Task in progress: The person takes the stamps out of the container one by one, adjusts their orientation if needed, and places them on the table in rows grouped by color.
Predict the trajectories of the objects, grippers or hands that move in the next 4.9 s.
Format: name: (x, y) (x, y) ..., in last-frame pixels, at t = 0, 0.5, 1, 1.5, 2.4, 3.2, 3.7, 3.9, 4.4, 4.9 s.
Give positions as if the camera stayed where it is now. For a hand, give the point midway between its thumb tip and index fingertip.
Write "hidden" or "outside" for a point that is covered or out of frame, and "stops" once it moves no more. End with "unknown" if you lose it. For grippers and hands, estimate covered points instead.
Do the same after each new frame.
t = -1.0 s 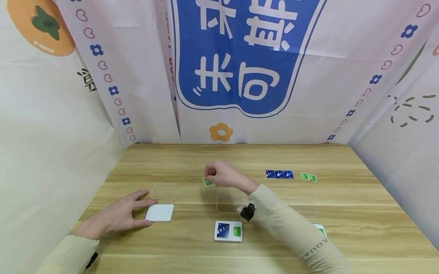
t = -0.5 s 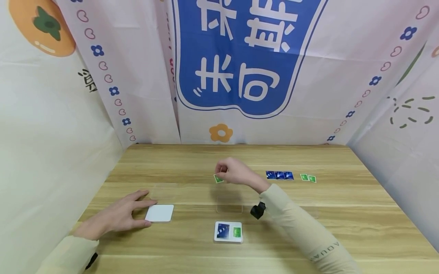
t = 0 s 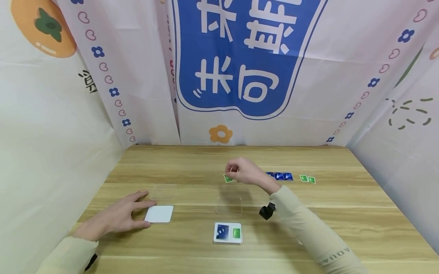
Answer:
green stamp: (228, 178) (238, 177) (252, 176) (265, 176) (286, 175) (300, 175) (308, 177) (311, 178) (315, 179) (318, 179)
right hand: (220, 176) (231, 175) (244, 173) (257, 173) (277, 171) (291, 171) (300, 173) (302, 174) (306, 175) (309, 175)

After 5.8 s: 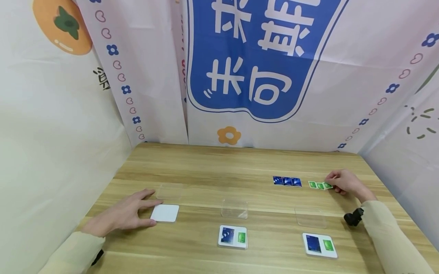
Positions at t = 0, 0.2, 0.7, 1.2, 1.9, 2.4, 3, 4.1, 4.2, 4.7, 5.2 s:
right hand: (319, 182) (319, 182) (320, 183) (320, 184) (320, 184) (321, 181) (320, 175) (306, 166) (305, 166) (292, 170) (280, 176)

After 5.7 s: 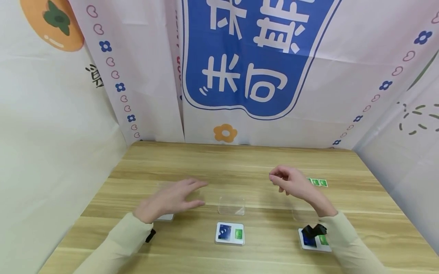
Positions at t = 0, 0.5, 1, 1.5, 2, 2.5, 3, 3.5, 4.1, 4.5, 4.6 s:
left hand: (200, 192) (208, 199) (215, 210) (219, 221) (220, 227) (220, 230) stops
right hand: (262, 178) (248, 185) (236, 199) (230, 216) (227, 224) (222, 230) stops

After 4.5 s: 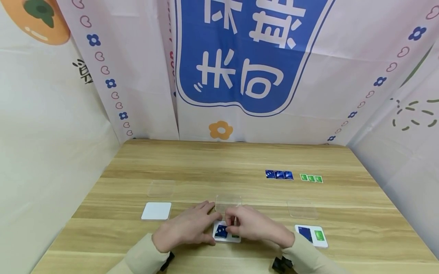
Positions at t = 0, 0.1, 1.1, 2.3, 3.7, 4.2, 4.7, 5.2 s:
dark blue stamp: (222, 231) (222, 230) (231, 215) (238, 202) (249, 193) (253, 190) (255, 188) (256, 184)
right hand: (222, 228) (222, 228) (232, 215) (236, 200) (246, 192) (250, 189) (252, 185) (253, 181)

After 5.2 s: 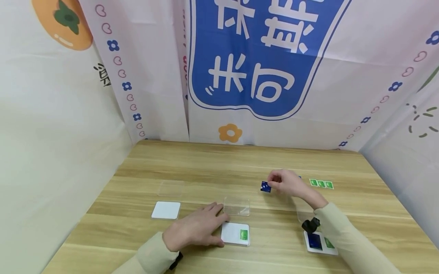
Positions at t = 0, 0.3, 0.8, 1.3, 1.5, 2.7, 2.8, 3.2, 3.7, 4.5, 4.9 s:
dark blue stamp: (265, 186) (266, 184) (268, 181) (269, 178) stops
right hand: (262, 184) (263, 182) (264, 179) (266, 175) stops

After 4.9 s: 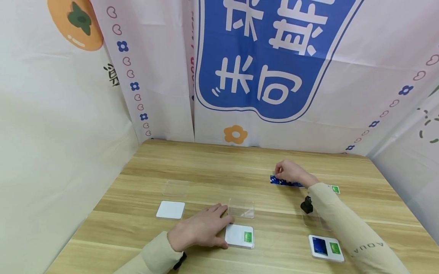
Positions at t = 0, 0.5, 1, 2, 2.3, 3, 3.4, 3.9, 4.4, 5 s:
right hand: (270, 176) (270, 174) (269, 173) (266, 174) (265, 175) (261, 181) (257, 188) (254, 197) (251, 207) (247, 218)

